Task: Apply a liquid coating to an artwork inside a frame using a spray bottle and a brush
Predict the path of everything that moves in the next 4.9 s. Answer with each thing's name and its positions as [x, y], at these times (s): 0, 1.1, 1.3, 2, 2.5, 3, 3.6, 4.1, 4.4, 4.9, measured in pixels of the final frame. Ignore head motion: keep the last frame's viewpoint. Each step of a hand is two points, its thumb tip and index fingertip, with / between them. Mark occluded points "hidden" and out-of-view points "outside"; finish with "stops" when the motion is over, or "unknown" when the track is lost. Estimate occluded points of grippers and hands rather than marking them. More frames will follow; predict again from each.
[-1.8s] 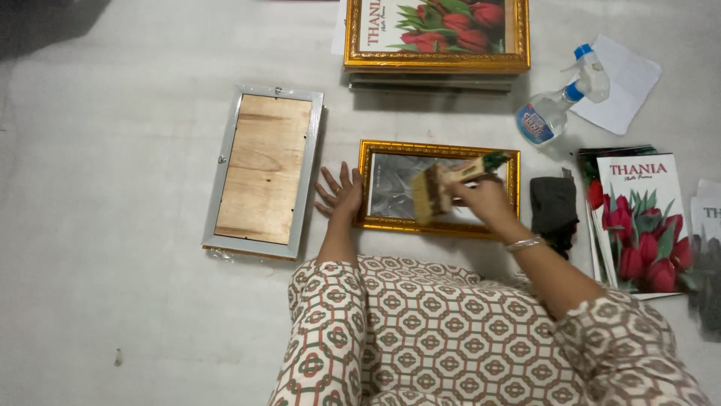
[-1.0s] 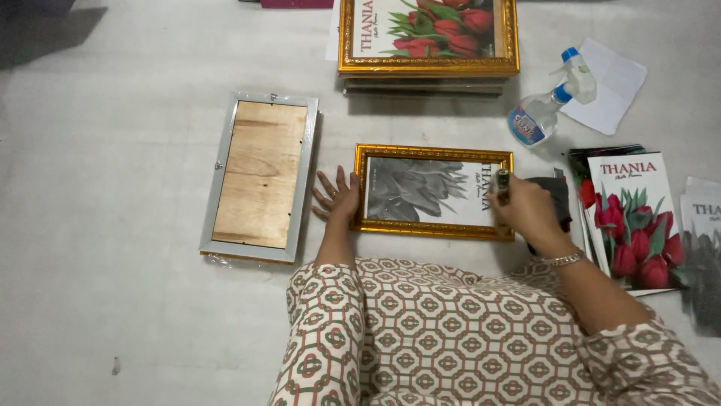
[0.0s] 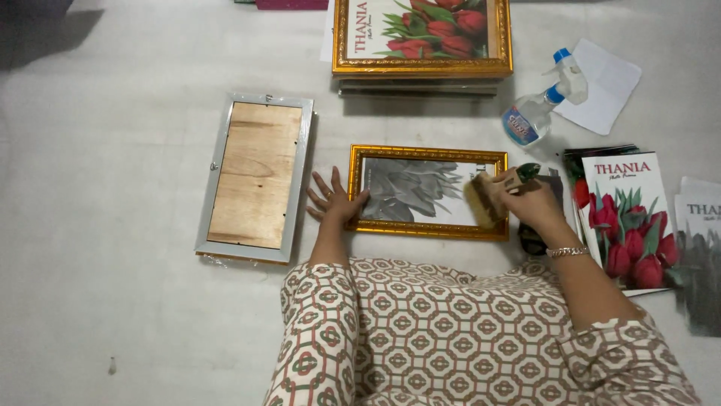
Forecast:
wide wooden paintbrush with green-tipped handle: [498, 192] [506, 163] [511, 157] [504, 158] [372, 153] [482, 161] [375, 178] [493, 185] [456, 198] [409, 206]
left hand: [371, 188]/[333, 168] [358, 186]/[337, 167] [357, 186]/[337, 166] [349, 179]/[336, 168] [343, 177]/[337, 171] stops
right hand: [495, 192]/[502, 193] [513, 166]/[510, 157] [516, 154]/[515, 157] [508, 162]/[508, 159] [359, 155]/[369, 149] [483, 166]/[490, 158] [360, 181]/[378, 173] [490, 189]/[499, 182] [453, 205]/[456, 190] [406, 214]/[409, 198]

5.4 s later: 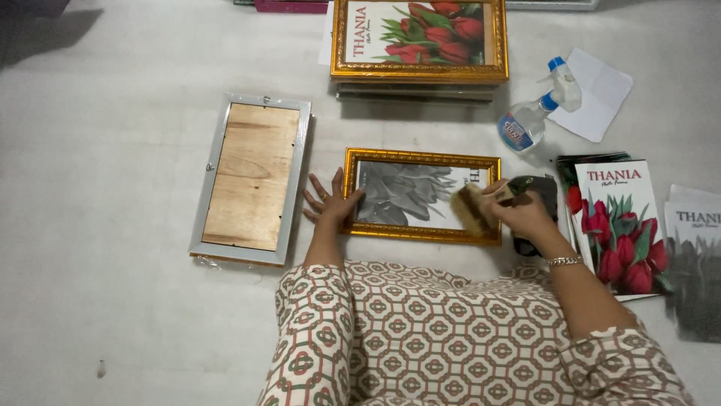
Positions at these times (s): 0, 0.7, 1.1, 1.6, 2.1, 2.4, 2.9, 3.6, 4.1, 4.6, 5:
wide wooden paintbrush with green-tipped handle: [487, 203] [506, 172] [495, 178] [509, 166] [479, 180] [457, 167] [385, 159] [407, 167] [462, 183] [391, 193] [439, 205]
left hand: [361, 184]/[337, 168] [358, 190]/[333, 169] [358, 188]/[333, 169] [356, 187]/[331, 169] [354, 183]/[333, 170] [343, 179]/[333, 170] stops
right hand: [489, 213]/[485, 202] [510, 173]/[506, 163] [500, 180]/[500, 175] [504, 169]/[508, 158] [477, 181]/[480, 173] [453, 168]/[460, 160] [378, 162]/[386, 158] [400, 175]/[409, 169] [459, 185]/[470, 185] [378, 196]/[390, 194] [435, 206]/[445, 201]

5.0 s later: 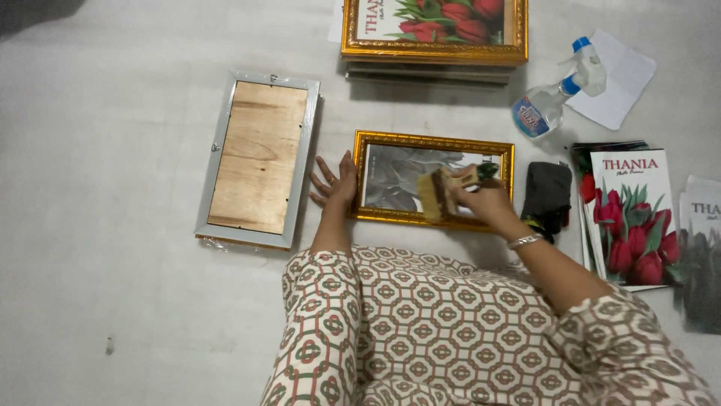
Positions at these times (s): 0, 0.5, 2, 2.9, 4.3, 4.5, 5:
wide wooden paintbrush with green-tipped handle: [451, 188] [511, 183] [427, 203] [390, 128] [531, 192] [530, 211] [524, 229]
left hand: [351, 157]/[344, 151] [368, 168]/[346, 154] [351, 162]/[343, 157] [361, 162]/[346, 156] [372, 174]/[348, 158] stops
right hand: [448, 189]/[457, 184] [506, 179]/[516, 186] [420, 207]/[426, 199] [383, 131]/[383, 121] [528, 189]/[538, 194] [521, 200]/[538, 201] [514, 223]/[539, 224]

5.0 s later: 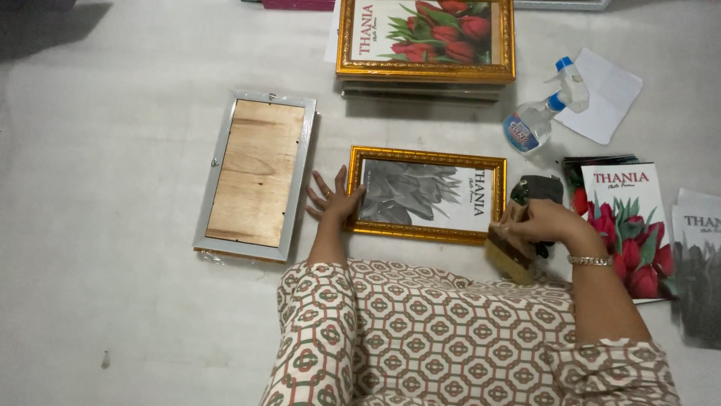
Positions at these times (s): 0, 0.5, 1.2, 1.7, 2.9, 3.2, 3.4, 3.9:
wide wooden paintbrush with green-tipped handle: [513, 235] [468, 222] [382, 198] [372, 144] [398, 179] [378, 174] [432, 180] [465, 200]
left hand: [364, 182]/[341, 167] [351, 173]/[340, 167] [338, 165]/[338, 161] [349, 167]/[340, 165] [342, 174]/[343, 171] [331, 173]/[331, 174] stops
right hand: [502, 229]/[528, 230] [465, 231]/[465, 222] [391, 196]/[383, 184] [364, 149]/[369, 137] [399, 181]/[395, 156] [368, 176]/[378, 169] [428, 185]/[438, 185] [472, 211]/[464, 196]

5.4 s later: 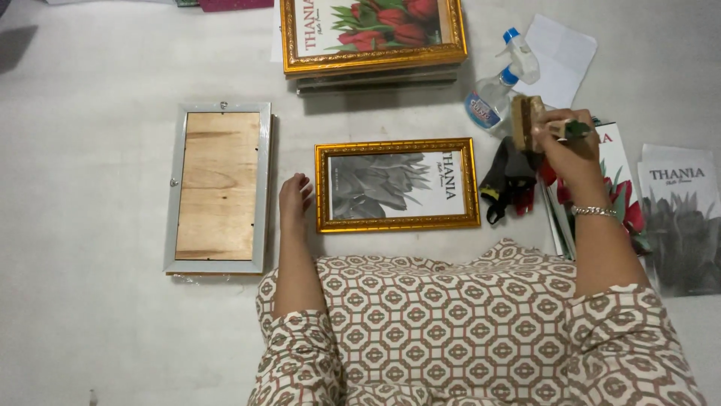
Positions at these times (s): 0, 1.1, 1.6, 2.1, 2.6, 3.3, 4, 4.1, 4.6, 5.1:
wide wooden paintbrush with green-tipped handle: [541, 124] [520, 118] [518, 118] [515, 119] [515, 119] [515, 119] [521, 111] [520, 112] [513, 110] [513, 110]
clear spray bottle with blue nozzle: [497, 90] [497, 90] [502, 95] [496, 189] [469, 191] [505, 99] [492, 80] stops
left hand: [296, 176]/[304, 176] [300, 176]/[301, 178] [302, 176]/[305, 179] [306, 175]/[308, 178] [306, 175]/[309, 179] [303, 174]/[311, 175] [308, 172]/[310, 175] stops
right hand: [538, 134]/[541, 127] [525, 122]/[534, 98] [500, 78]/[516, 71] [455, 173]/[470, 166] [426, 183]/[449, 191] [505, 78]/[522, 67] [495, 136]/[529, 127] [500, 137]/[529, 127] [503, 159]/[534, 145] [522, 158]/[531, 137]

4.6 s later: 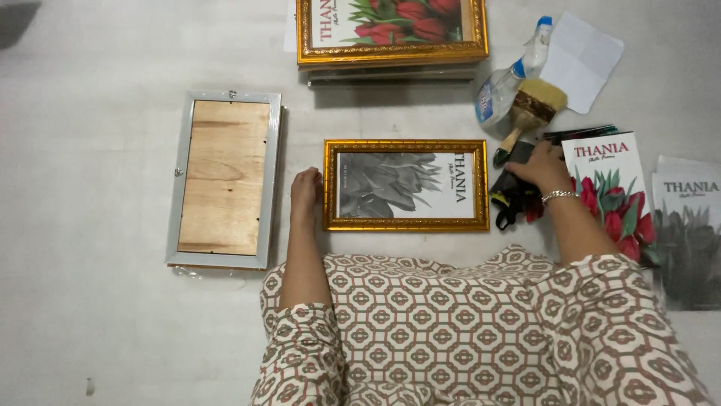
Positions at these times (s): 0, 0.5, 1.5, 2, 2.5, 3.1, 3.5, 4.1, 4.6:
dark grey cloth with loops: [518, 180] [529, 178] [452, 200] [352, 195] [450, 185] [364, 178] [382, 171] [438, 173] [352, 176]
left hand: [316, 168]/[315, 170] [317, 168]/[317, 170] [326, 173]/[303, 162] [325, 173]/[303, 162] [323, 174]/[302, 162] [327, 176]/[304, 164] stops
right hand: [511, 164]/[543, 151] [530, 164]/[540, 143] [484, 204]/[465, 196] [365, 207]/[349, 190] [472, 183]/[459, 169] [360, 192]/[341, 170] [385, 175]/[369, 163] [445, 183]/[437, 162] [356, 174]/[343, 167]

